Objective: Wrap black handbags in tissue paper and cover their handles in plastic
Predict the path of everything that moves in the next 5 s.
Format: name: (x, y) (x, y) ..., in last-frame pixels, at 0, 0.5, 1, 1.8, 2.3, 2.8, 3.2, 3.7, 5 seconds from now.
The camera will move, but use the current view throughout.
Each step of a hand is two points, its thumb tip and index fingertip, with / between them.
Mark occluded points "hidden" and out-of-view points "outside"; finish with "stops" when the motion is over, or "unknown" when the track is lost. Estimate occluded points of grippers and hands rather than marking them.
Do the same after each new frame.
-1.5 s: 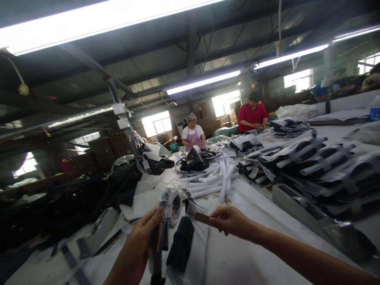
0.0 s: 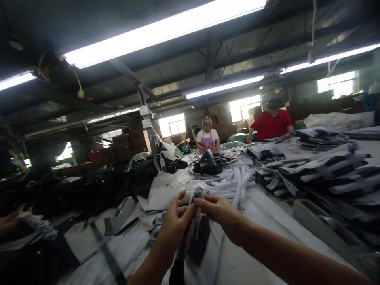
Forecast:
black handbag in tissue with coiled plastic-covered straps: (196, 241) (198, 240) (201, 240) (211, 245) (213, 249) (213, 252) (212, 250) (221, 246) hidden
brown cardboard strip: (193, 203) (196, 204) (188, 204) (196, 212) hidden hidden hidden hidden hidden
left hand: (196, 202)/(184, 192) (193, 204)/(192, 206) (197, 209)/(195, 207) (207, 217)/(202, 212) (208, 222)/(205, 218) (207, 222)/(209, 215) (205, 223)/(202, 217) (206, 235)/(206, 213) unknown
right hand: (194, 199)/(193, 204) (205, 194)/(198, 201) (204, 210)/(200, 208) (210, 217)/(201, 211) (209, 219)/(204, 215) (207, 218)/(207, 218) (206, 219)/(207, 215) (207, 220)/(210, 223) (350, 227)/(365, 240)

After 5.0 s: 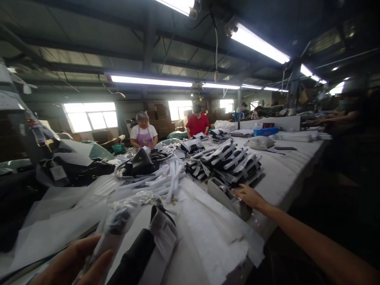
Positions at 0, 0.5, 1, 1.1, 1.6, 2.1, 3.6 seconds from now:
small piece of tape: hidden (242, 199) (211, 222) (197, 232) (106, 257) (112, 256) hidden
right hand: (231, 189)/(236, 194) (241, 195)/(242, 200) unknown

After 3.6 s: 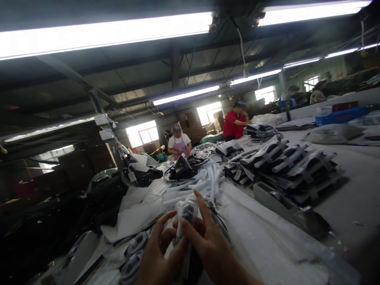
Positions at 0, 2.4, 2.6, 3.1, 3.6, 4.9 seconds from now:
black handbag in tissue with coiled plastic-covered straps: (195, 249) (175, 261) stops
brown hang tag with string and clear pouch: hidden (112, 237) (137, 229) (144, 242) (149, 237) (159, 224)
left hand: (189, 230)/(176, 214) (102, 211)/(103, 214) (120, 205)/(121, 209) (124, 218)/(126, 217) (119, 238)/(120, 236) (160, 232)/(161, 228)

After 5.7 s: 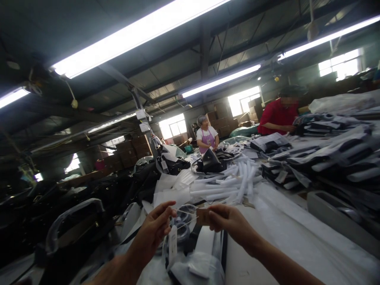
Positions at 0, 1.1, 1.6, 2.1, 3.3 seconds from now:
black handbag in tissue with coiled plastic-covered straps: (201, 255) (201, 255) (201, 255) (197, 269) (181, 272)
brown hang tag with string and clear pouch: (203, 217) (203, 243) (190, 245) (182, 250) (160, 258)
left hand: (172, 208)/(173, 202) (176, 205)/(177, 199) (162, 256)/(162, 261) (169, 252)/(174, 245) (153, 257)/(154, 248)
right hand: (207, 213)/(204, 213) (194, 228)/(190, 230) (178, 238)/(182, 243) (170, 254)/(171, 257) (161, 254)/(159, 246)

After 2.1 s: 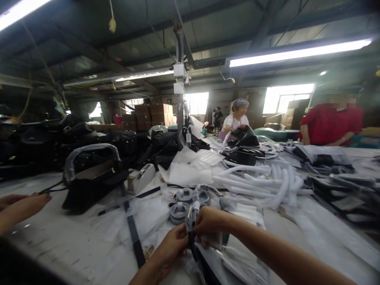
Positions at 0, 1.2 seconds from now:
black handbag in tissue with coiled plastic-covered straps: (220, 260) (213, 264)
brown hang tag with string and clear pouch: (211, 237) (186, 235)
left hand: (198, 235)/(199, 226) (181, 233)/(176, 219)
right hand: (196, 235)/(196, 238) (188, 232)/(184, 222)

